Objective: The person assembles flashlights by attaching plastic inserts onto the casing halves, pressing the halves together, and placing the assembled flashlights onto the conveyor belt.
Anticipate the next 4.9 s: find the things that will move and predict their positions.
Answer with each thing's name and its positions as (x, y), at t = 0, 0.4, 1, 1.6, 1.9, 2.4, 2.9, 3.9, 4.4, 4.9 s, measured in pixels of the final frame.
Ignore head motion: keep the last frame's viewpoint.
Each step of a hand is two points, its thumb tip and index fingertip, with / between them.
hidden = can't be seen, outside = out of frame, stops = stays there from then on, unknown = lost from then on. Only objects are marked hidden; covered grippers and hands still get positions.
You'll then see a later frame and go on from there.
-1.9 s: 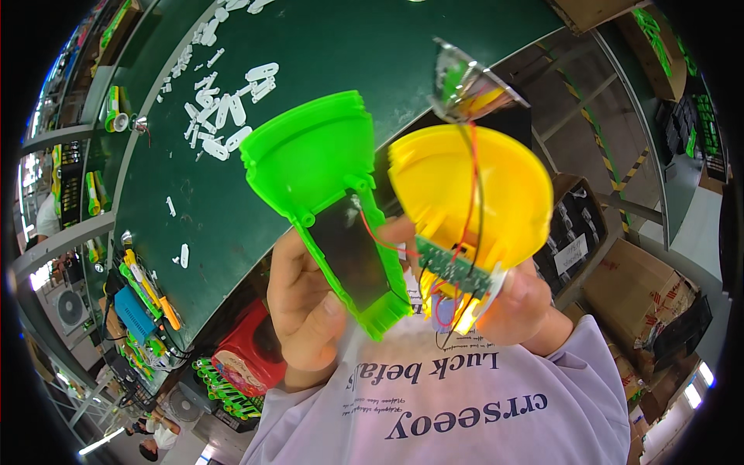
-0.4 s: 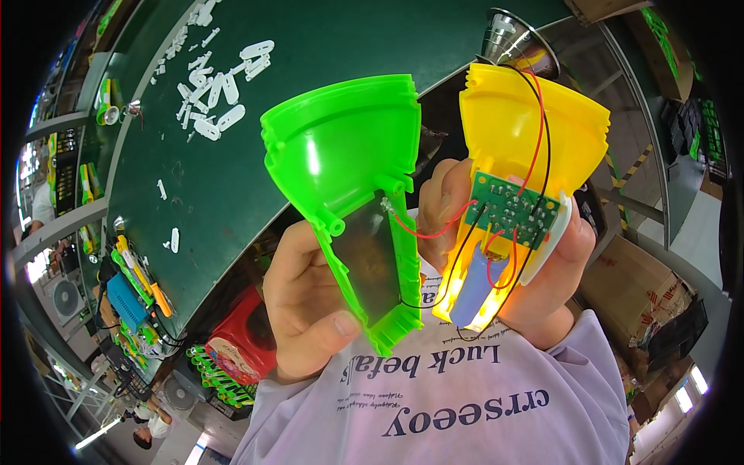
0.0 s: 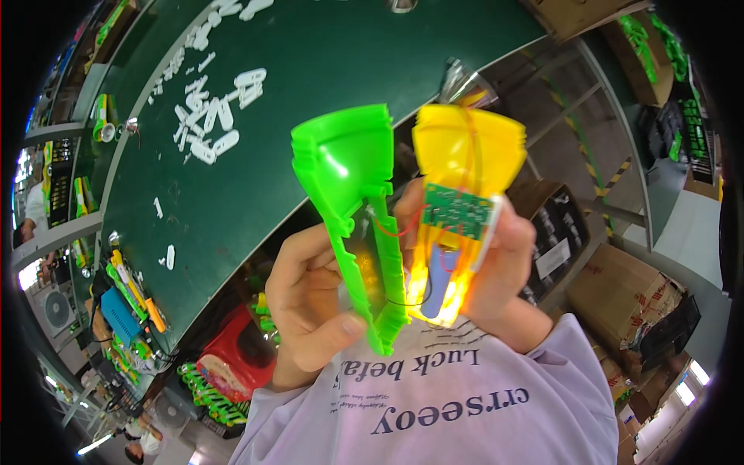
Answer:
green flashlight casing half: (358, 215) (404, 184) (414, 179) (389, 178) (380, 172) (405, 161) (406, 159) (453, 181) (473, 180) (469, 176)
yellow flashlight casing half with reflector: (459, 203) (448, 187) (445, 182) (431, 185) (426, 185) (439, 182) (436, 182) (485, 229) (508, 235) (501, 224)
left hand: (362, 316)/(339, 215) (413, 271)/(368, 184) (421, 248)/(386, 186) (394, 236)/(371, 179) (375, 223)/(358, 167) (407, 261)/(385, 174) (423, 284)/(389, 175) (414, 307)/(407, 220) (410, 320)/(393, 297) (427, 317)/(418, 312)
right hand: (518, 195)/(408, 206) (476, 160)/(410, 160) (456, 157)/(405, 153) (459, 151)/(402, 153) (463, 146)/(398, 148) (475, 144)/(409, 135) (473, 145)/(407, 137) (528, 220)/(419, 156) (580, 223)/(421, 146) (586, 208)/(431, 142)

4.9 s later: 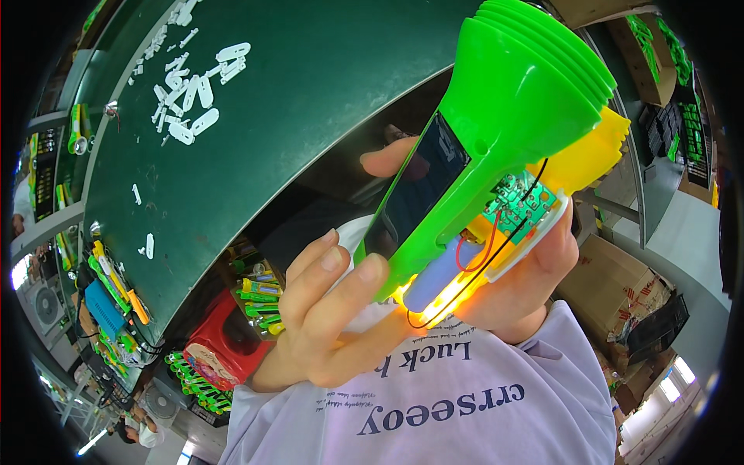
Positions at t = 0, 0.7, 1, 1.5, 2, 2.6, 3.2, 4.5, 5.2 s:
green flashlight casing half: (471, 157) (411, 150) (404, 157) (412, 158) (422, 164) (420, 171) (372, 169) (338, 168) (353, 171)
yellow flashlight casing half with reflector: (511, 215) (459, 193) (451, 194) (455, 195) (462, 200) (471, 192) (423, 186) (423, 168) (418, 171)
left hand: (419, 312)/(409, 310) (422, 335)/(395, 300) (419, 345)/(390, 299) (414, 324)/(404, 316) (409, 320)/(424, 333) (422, 305)/(426, 320) (368, 270)/(332, 201) (364, 270)/(321, 172) (350, 268)/(331, 173)
right hand: (606, 203)/(429, 116) (510, 143)/(407, 114) (494, 140)/(398, 119) (511, 141)/(405, 121) (511, 150)/(410, 129) (510, 142)/(412, 112) (454, 132)/(366, 130) (459, 139)/(382, 132) (452, 146)/(395, 130)

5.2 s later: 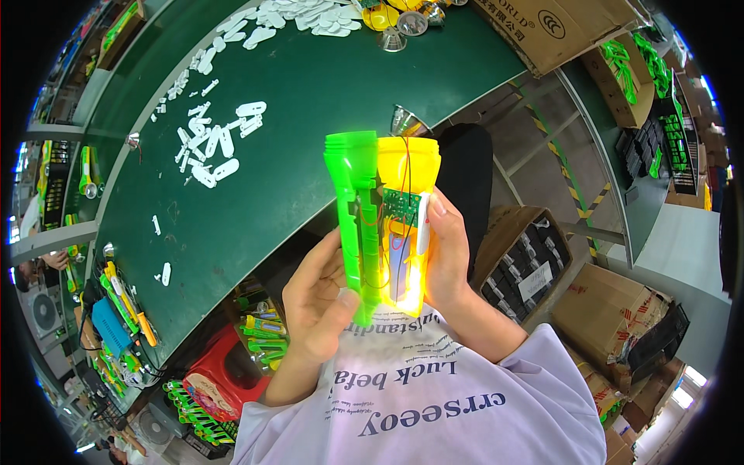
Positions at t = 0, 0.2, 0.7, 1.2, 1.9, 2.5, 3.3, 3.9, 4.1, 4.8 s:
green flashlight casing half: (356, 221) (362, 224) (382, 221) (390, 217) (398, 213) (394, 218) (390, 218) (400, 209) (412, 204) (444, 200)
yellow flashlight casing half with reflector: (406, 221) (406, 221) (413, 218) (418, 218) (420, 218) (418, 215) (419, 215) (419, 227) (395, 186) (427, 190)
left hand: (353, 296)/(338, 222) (365, 300)/(345, 226) (387, 295)/(364, 232) (397, 287)/(375, 232) (403, 291)/(381, 236) (399, 289)/(376, 237) (400, 293)/(376, 244) (412, 273)/(385, 225) (414, 264)/(382, 224) (226, 110)/(224, 105)
right hand: (431, 201)/(388, 189) (428, 201)/(388, 190) (427, 198)/(392, 191) (426, 198)/(393, 195) (423, 192)/(394, 188) (414, 204)/(393, 185) (419, 206)/(393, 185) (427, 192)/(385, 183) (404, 208)/(387, 178) (420, 231)/(418, 183)

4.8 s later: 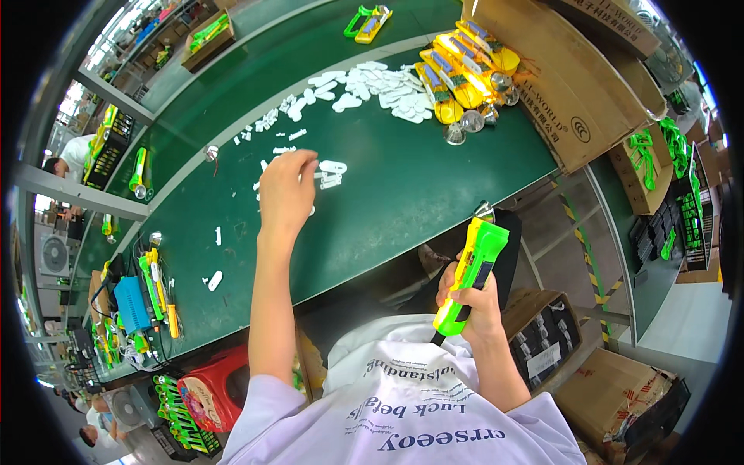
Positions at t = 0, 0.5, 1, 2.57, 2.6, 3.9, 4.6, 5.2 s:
green flashlight casing half: (474, 274) (487, 284) (464, 276) (458, 284) (459, 286) (455, 287) (446, 289) (445, 278)
yellow flashlight casing half with reflector: (463, 265) (476, 273) (453, 265) (443, 274) (443, 276) (440, 264) (428, 272) (428, 274)
white plastic insert: hidden hidden (363, 207) (416, 238) (424, 248) (444, 277) (430, 285) (434, 286)
left hand: (311, 162)/(310, 158) (342, 112)/(347, 108) (360, 193)/(356, 183) (397, 251)/(407, 231) (409, 263)/(416, 241) (437, 295)/(442, 268) (445, 290)/(434, 274) (431, 277)/(427, 278)
right hand: (452, 296)/(457, 259) (461, 299)/(471, 266) (441, 298)/(447, 263) (431, 308)/(440, 274) (430, 308)/(439, 275) (430, 313)/(435, 270) (422, 315)/(432, 268) (417, 313)/(424, 284)

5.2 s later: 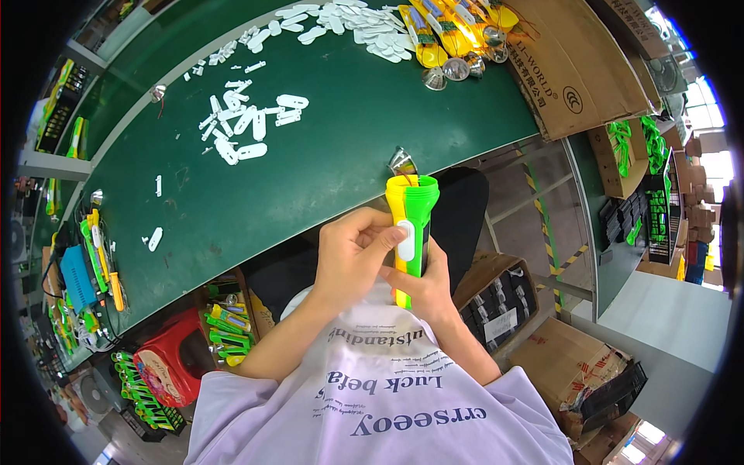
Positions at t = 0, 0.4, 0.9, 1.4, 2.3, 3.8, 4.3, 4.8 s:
green flashlight casing half: (417, 232) (408, 237) (403, 250) (391, 265) (419, 239) (411, 374) (418, 379) (443, 375)
yellow flashlight casing half with reflector: (398, 227) (385, 226) (381, 229) (371, 238) (400, 242) (412, 319) (418, 324) (433, 319)
white plastic insert: (405, 241) (393, 248) (384, 265) (393, 253) (411, 231) hidden hidden hidden
left hand: (403, 230)/(397, 231) (423, 242)/(391, 234) (423, 255)/(381, 230) (424, 264)/(383, 225) (390, 225)/(391, 197) (405, 328)/(396, 293) (413, 341)/(401, 302) (424, 336)/(414, 301)
right hand: (383, 270)/(392, 238) (376, 278)/(383, 240) (369, 287)/(380, 246) (364, 286)/(381, 256) (431, 243)/(378, 260) (398, 305)/(409, 289) (398, 307)/(413, 291) (395, 314)/(414, 290)

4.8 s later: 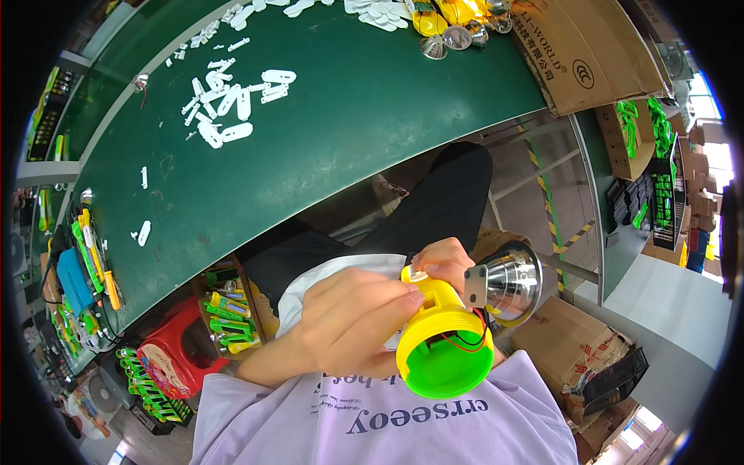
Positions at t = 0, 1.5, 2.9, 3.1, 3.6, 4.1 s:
green flashlight casing half: (449, 370) (404, 373) (461, 419) stops
yellow flashlight casing half with reflector: (438, 309) (405, 314) (450, 420) (451, 419) stops
left hand: (428, 329)/(418, 293) (402, 323)/(401, 289) (425, 387)/(425, 385) (424, 386)/(425, 384) (425, 389)/(429, 384) (419, 390)/(422, 385)
right hand: (397, 301)/(417, 276) (394, 289)/(417, 266) (395, 348)/(394, 317) (396, 348)/(395, 315) (399, 358)/(394, 322) (396, 352)/(390, 321)

